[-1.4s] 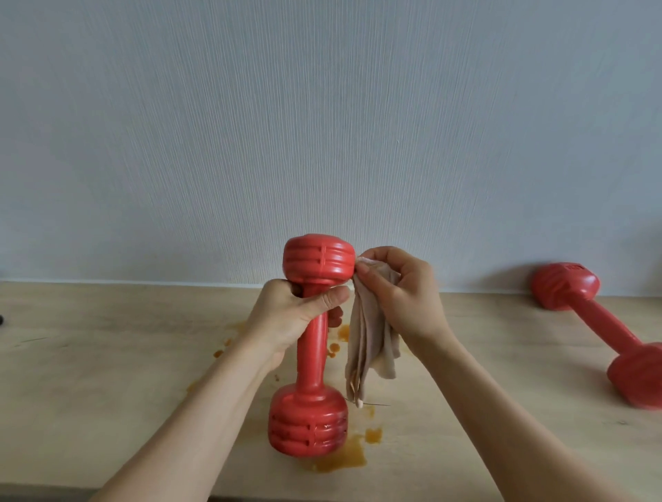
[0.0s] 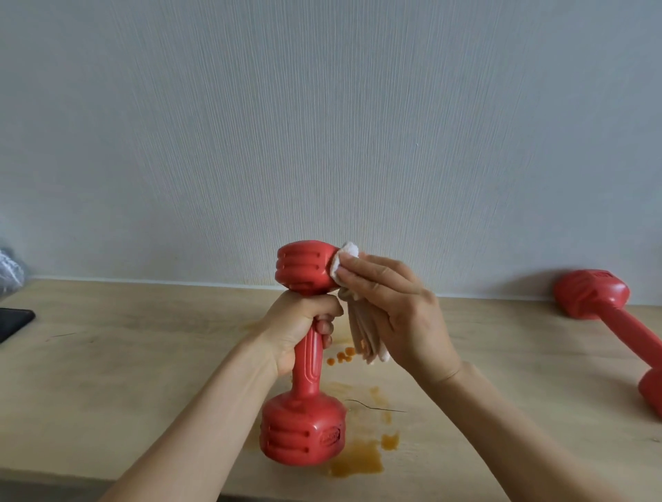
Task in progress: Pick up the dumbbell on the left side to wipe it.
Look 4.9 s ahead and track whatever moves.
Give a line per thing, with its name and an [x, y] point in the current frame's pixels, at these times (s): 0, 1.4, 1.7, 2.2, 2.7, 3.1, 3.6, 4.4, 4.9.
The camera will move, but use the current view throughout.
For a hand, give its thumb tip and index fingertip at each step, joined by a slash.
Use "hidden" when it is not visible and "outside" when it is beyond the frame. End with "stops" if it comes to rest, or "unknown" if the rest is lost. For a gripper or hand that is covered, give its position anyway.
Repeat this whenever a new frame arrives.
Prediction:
red dumbbell: [307, 352] [321, 356] [310, 353] [318, 358] [319, 356] [305, 355] [302, 354] [321, 354] [326, 357]
stained beige cloth: [362, 311] [377, 303] [399, 312] [381, 319] [404, 326] [365, 317] [345, 319] [364, 314] [380, 337]
left hand: [342, 314]/[331, 308] [356, 314]/[357, 317] [343, 312]/[337, 317] [346, 315]/[344, 312] [351, 313]/[345, 317] [339, 314]/[334, 323] [330, 309]/[327, 315] [354, 321]/[349, 323] [361, 332]/[347, 336]
right hand: [356, 282]/[342, 264] [353, 261]/[340, 248] [405, 268]/[388, 244] [386, 271]/[365, 258] [403, 276]/[377, 265] [387, 265]/[374, 248] [343, 275]/[338, 251] [363, 265]/[355, 256] [390, 259]/[380, 253]

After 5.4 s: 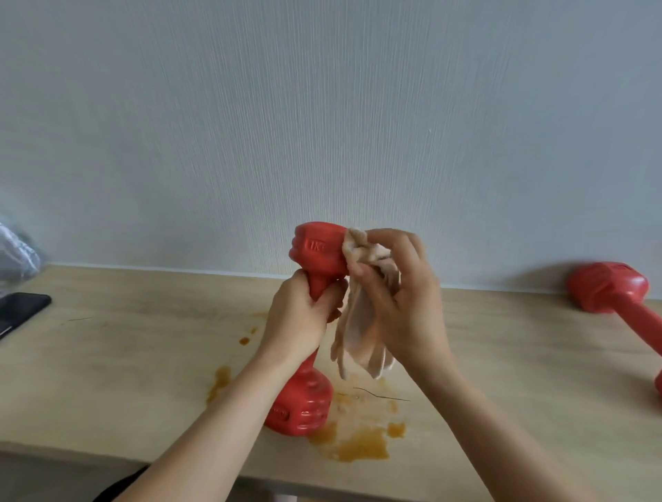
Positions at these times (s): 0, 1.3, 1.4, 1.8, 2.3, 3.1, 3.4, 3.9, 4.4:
stained beige cloth: [363, 307] [397, 341] [408, 342] [394, 342] [370, 339] [373, 335] [367, 327] stops
left hand: [339, 280]/[341, 287] [345, 283]/[339, 295] [344, 284]/[338, 293] [343, 284]/[337, 294] [333, 278]/[330, 290] [339, 276]/[332, 290] [344, 283]/[342, 291] [343, 290]/[343, 306] [343, 291]/[341, 309]
right hand: [352, 257]/[355, 239] [381, 246]/[371, 255] [392, 249]/[383, 261] [384, 248]/[376, 258] [360, 253]/[353, 264] [360, 249]/[359, 257] [372, 253]/[363, 256] [374, 247]/[366, 249] [368, 249]/[357, 253]

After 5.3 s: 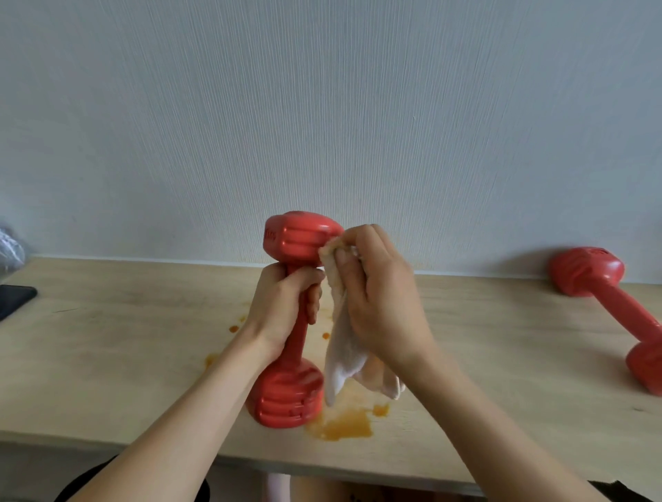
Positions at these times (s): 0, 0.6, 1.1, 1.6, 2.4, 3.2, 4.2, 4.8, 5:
red dumbbell: [297, 323] [297, 325] [301, 324] [284, 321] [325, 334] [308, 327] [316, 325] [291, 302] [292, 305]
stained beige cloth: [346, 329] [365, 332] [356, 315] [347, 287] [381, 301] [366, 316] [385, 303] [363, 293] [367, 295]
left hand: [323, 277]/[322, 294] [326, 281]/[319, 303] [352, 275]/[332, 280] [307, 260]/[317, 277] [368, 269]/[350, 314] [332, 260]/[331, 292] [317, 246]/[353, 300] [337, 270]/[314, 273] [339, 282]/[317, 281]
right hand: [341, 244]/[336, 252] [360, 246]/[353, 252] [366, 245]/[363, 250] [359, 229]/[355, 221] [401, 201]/[387, 214] [372, 240]/[362, 244] [395, 219]/[394, 229] [357, 233]/[341, 229] [371, 235]/[356, 233]

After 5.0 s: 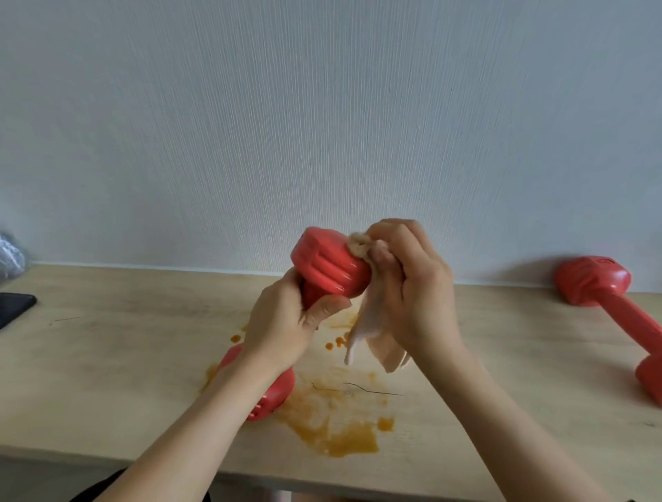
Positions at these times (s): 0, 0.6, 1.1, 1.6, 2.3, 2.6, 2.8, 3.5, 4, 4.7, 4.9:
red dumbbell: [297, 319] [298, 321] [299, 326] [312, 329] [298, 313] [299, 321] [295, 319] [317, 322] stops
stained beige cloth: [373, 308] [382, 321] [391, 321] [406, 318] [395, 268] [326, 271] [318, 258] [354, 263] [345, 261] [362, 268] [339, 263]
left hand: [345, 296]/[321, 292] [354, 303]/[322, 292] [376, 327]/[338, 287] [396, 336]/[352, 276] [323, 277]/[313, 271] [321, 296]/[309, 282] [313, 299]/[309, 278] [339, 309]/[336, 286] [348, 310]/[337, 287] [347, 315]/[341, 292] [350, 313]/[334, 287]
right hand: [377, 247]/[361, 245] [383, 251]/[376, 250] [358, 237]/[350, 242] [372, 239]/[364, 248] [376, 160]/[375, 173] [301, 176]/[329, 174] [308, 255]/[296, 212] [338, 271]/[354, 215] [323, 260]/[344, 208] [346, 266]/[359, 218] [316, 264]/[347, 207]

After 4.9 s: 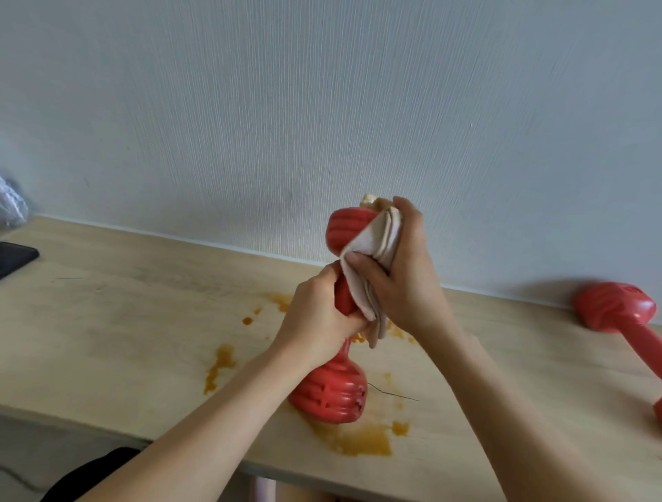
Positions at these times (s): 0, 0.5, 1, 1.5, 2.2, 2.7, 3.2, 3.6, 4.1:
red dumbbell: [343, 316] [350, 326] [355, 324] [353, 330] [344, 313] [354, 311] [349, 306] [354, 311] [358, 306]
stained beige cloth: [372, 257] [402, 278] [390, 267] [413, 284] [402, 273] [402, 274] [405, 268] stops
left hand: [377, 310]/[364, 281] [383, 331]/[384, 294] [382, 324]/[378, 298] [385, 332]/[389, 300] [361, 335]/[356, 310] [375, 319]/[356, 304] [368, 327]/[362, 300] [388, 337]/[377, 307] [381, 330]/[375, 306]
right hand: [348, 255]/[387, 199] [380, 277]/[401, 233] [349, 260]/[403, 215] [378, 282]/[405, 233] [361, 275]/[405, 210] [366, 272]/[411, 220] [365, 268]/[414, 205] [373, 272]/[416, 220] [372, 267]/[428, 206]

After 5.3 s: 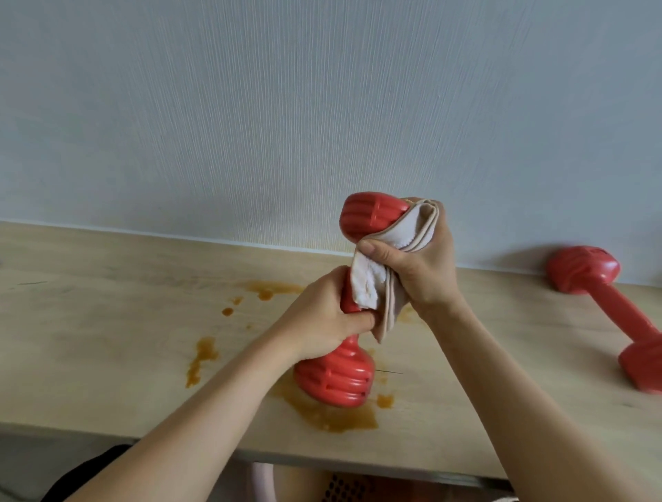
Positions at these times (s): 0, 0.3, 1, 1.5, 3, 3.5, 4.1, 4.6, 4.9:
red dumbbell: [352, 300] [341, 305] [326, 286] [310, 256] [313, 287] [307, 294] [312, 302] [296, 293] [296, 291]
stained beige cloth: [389, 257] [378, 250] [399, 269] [373, 329] [438, 261] [395, 258] [376, 287] [376, 261] [382, 235]
left hand: [382, 317]/[374, 282] [372, 303]/[359, 272] [370, 286]/[345, 263] [347, 246]/[323, 226] [355, 250]/[342, 260] [347, 248]/[344, 247] [360, 267]/[350, 273] [332, 236]/[321, 246] [333, 227]/[330, 247]
right hand: [358, 248]/[397, 213] [334, 253]/[388, 199] [385, 238]/[391, 226] [302, 313]/[331, 287] [426, 232]/[423, 218] [404, 218]/[391, 213] [398, 208]/[346, 224] [403, 249]/[424, 198] [388, 224]/[410, 190]

